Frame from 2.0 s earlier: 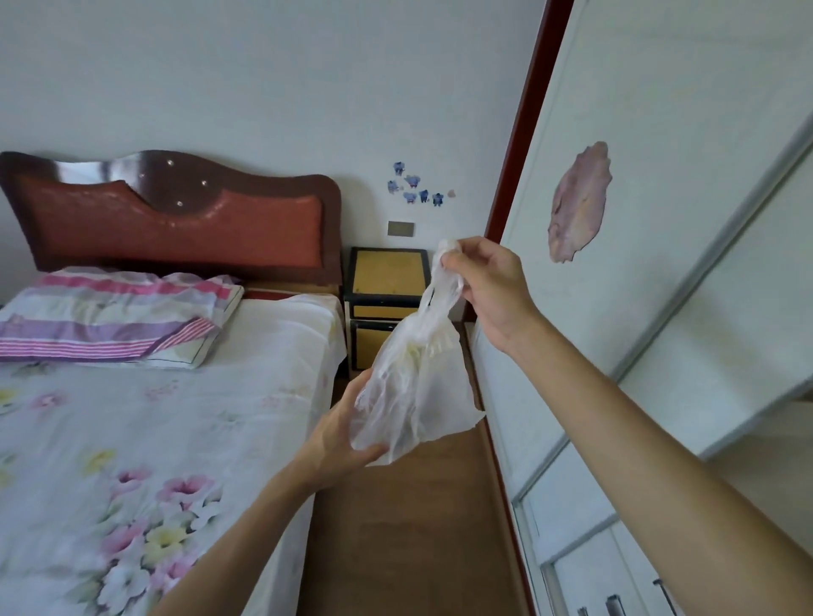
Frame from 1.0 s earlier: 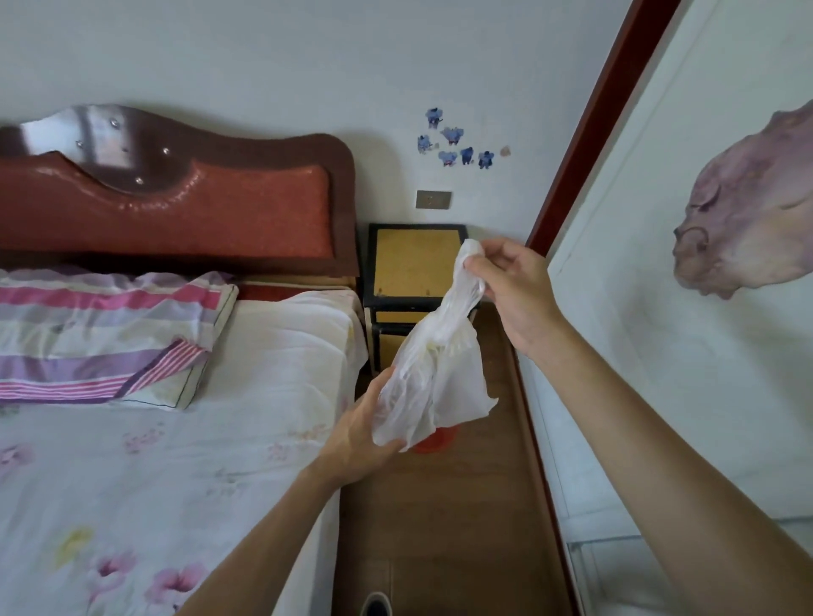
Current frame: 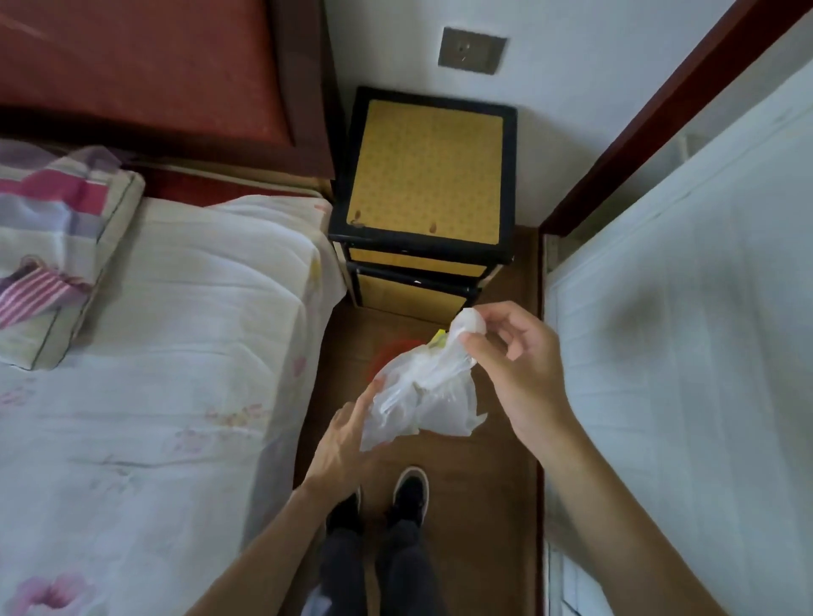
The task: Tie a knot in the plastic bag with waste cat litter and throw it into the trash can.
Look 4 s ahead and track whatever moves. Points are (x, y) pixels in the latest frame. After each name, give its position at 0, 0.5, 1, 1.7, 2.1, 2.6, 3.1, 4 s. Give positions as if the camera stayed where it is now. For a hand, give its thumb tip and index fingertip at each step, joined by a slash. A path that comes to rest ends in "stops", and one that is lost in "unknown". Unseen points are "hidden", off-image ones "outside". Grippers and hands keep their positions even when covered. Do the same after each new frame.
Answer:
white plastic waste bag: (427, 387) (429, 379) (416, 372) (415, 379) stops
left hand: (391, 430)/(382, 376) (400, 407)/(395, 371) (394, 395)/(392, 366) (404, 402)/(396, 368) (402, 388)/(392, 356) (389, 386)/(379, 343) (371, 371)/(359, 308) (308, 406)/(271, 274)
right hand: (459, 337)/(460, 321) (444, 353)/(443, 343) (432, 355)/(432, 349) (426, 368)/(428, 367) (413, 372)/(430, 356) (418, 393)/(434, 352) (418, 397)/(448, 342) (401, 424)/(451, 297)

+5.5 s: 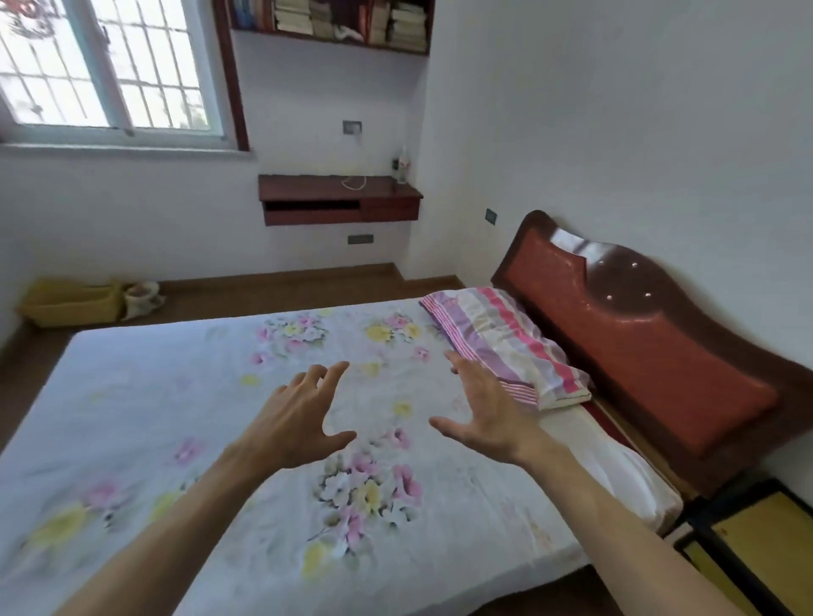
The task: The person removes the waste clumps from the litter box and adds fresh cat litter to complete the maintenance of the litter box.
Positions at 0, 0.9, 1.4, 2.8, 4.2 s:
left hand: (362, 429)/(348, 353) outside unknown
right hand: (425, 416)/(443, 346) outside outside unknown

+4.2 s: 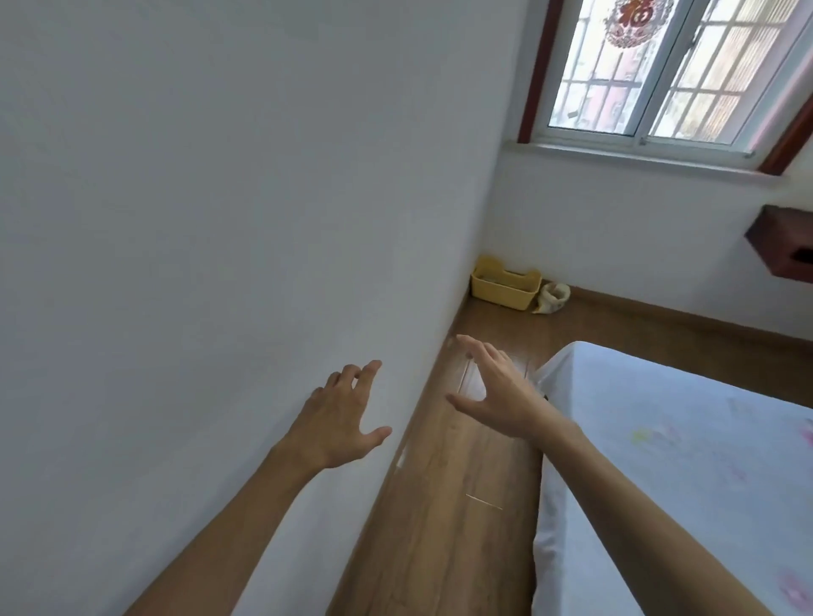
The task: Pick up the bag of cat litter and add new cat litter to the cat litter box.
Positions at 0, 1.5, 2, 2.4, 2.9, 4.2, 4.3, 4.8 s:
left hand: (396, 421)/(378, 352) (531, 241)/(531, 211) (540, 221)/(538, 196) (554, 203)/(551, 182) (553, 190)/(550, 172) (564, 193)/(560, 182) (564, 195)/(560, 184) (560, 211)/(558, 201)
right hand: (443, 391)/(459, 330) (563, 236)/(581, 212) (572, 214)/(589, 195) (583, 197)/(595, 180) (580, 186)/(592, 172) (586, 190)/(592, 182) (586, 192)/(592, 184) (581, 210)/(588, 204)

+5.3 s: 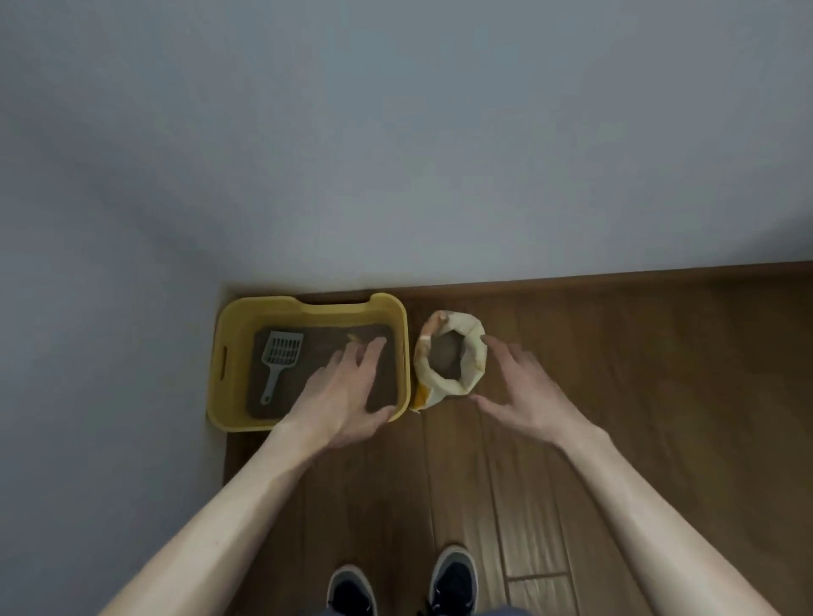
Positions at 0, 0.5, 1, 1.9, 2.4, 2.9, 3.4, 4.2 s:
cream and orange cat litter bag: (448, 358) (448, 358) (448, 358) (448, 358) (448, 358) (452, 352) (475, 370) (480, 382)
left hand: (399, 400)/(384, 327) (421, 394)/(417, 339) (437, 389)/(433, 344) (443, 387)/(438, 345) (448, 387)/(444, 352) (450, 389)/(437, 368) (464, 405)/(455, 378) (467, 424)/(458, 401)
right hand: (468, 392)/(481, 330) (454, 382)/(468, 339) (460, 376)/(472, 337) (463, 359)/(468, 325) (461, 369)/(461, 329) (466, 369)/(461, 336) (494, 392)/(490, 359) (493, 418)/(500, 368)

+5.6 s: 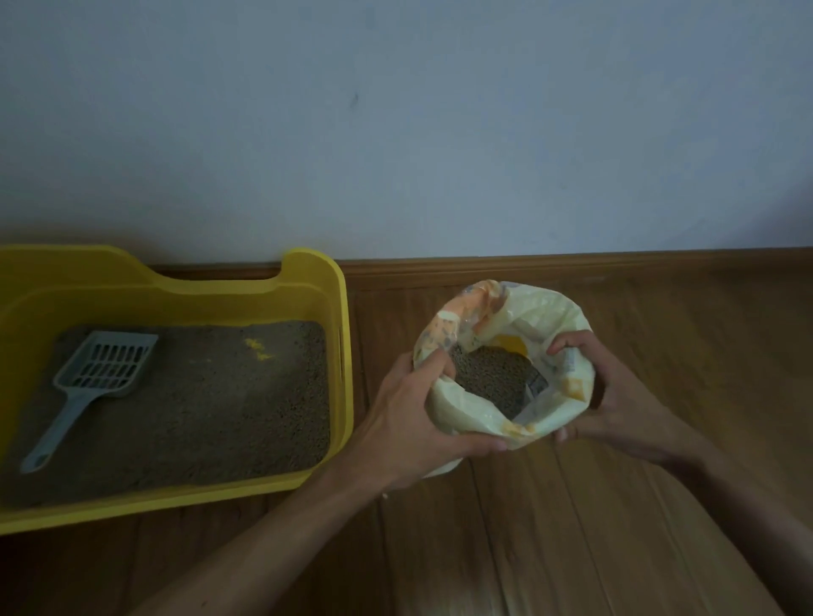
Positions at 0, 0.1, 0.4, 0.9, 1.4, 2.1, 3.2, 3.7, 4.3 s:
cream and orange cat litter bag: (500, 371) (499, 365) (480, 342) (409, 338) (356, 344) (273, 321) (289, 329) stops
left hand: (509, 453)/(462, 389) (510, 448)/(457, 384) (492, 418)/(433, 363) (425, 377)/(367, 359) (373, 368)/(333, 363) (260, 319)/(258, 328) (268, 329)/(290, 339) (259, 325)/(283, 336) (233, 310)/(264, 332)
right hand: (549, 442)/(547, 353) (554, 429)/(547, 345) (540, 385)/(534, 319) (461, 336)/(470, 286) (406, 316)/(416, 260) (262, 250)/(299, 215) (251, 266)/(289, 230) (240, 263)/(278, 232) (221, 244)/(272, 228)

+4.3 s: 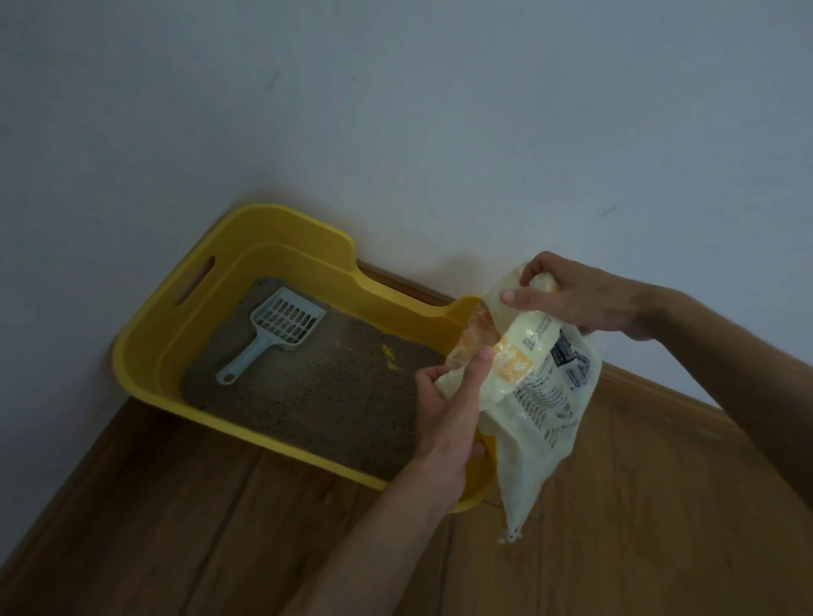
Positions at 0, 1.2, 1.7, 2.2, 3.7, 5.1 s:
cream and orange cat litter bag: (530, 384) (511, 390) (509, 387) (509, 386) (506, 381) (541, 386)
left hand: (495, 350)/(468, 365) (474, 362)/(452, 371) (479, 356)/(450, 365) (473, 349)/(448, 365) (473, 352)/(438, 363) (558, 387)/(483, 358)
right hand: (502, 294)/(513, 286) (452, 316)/(480, 279) (460, 308)/(484, 278) (459, 302)/(485, 278) (464, 299)/(485, 269) (563, 330)/(570, 288)

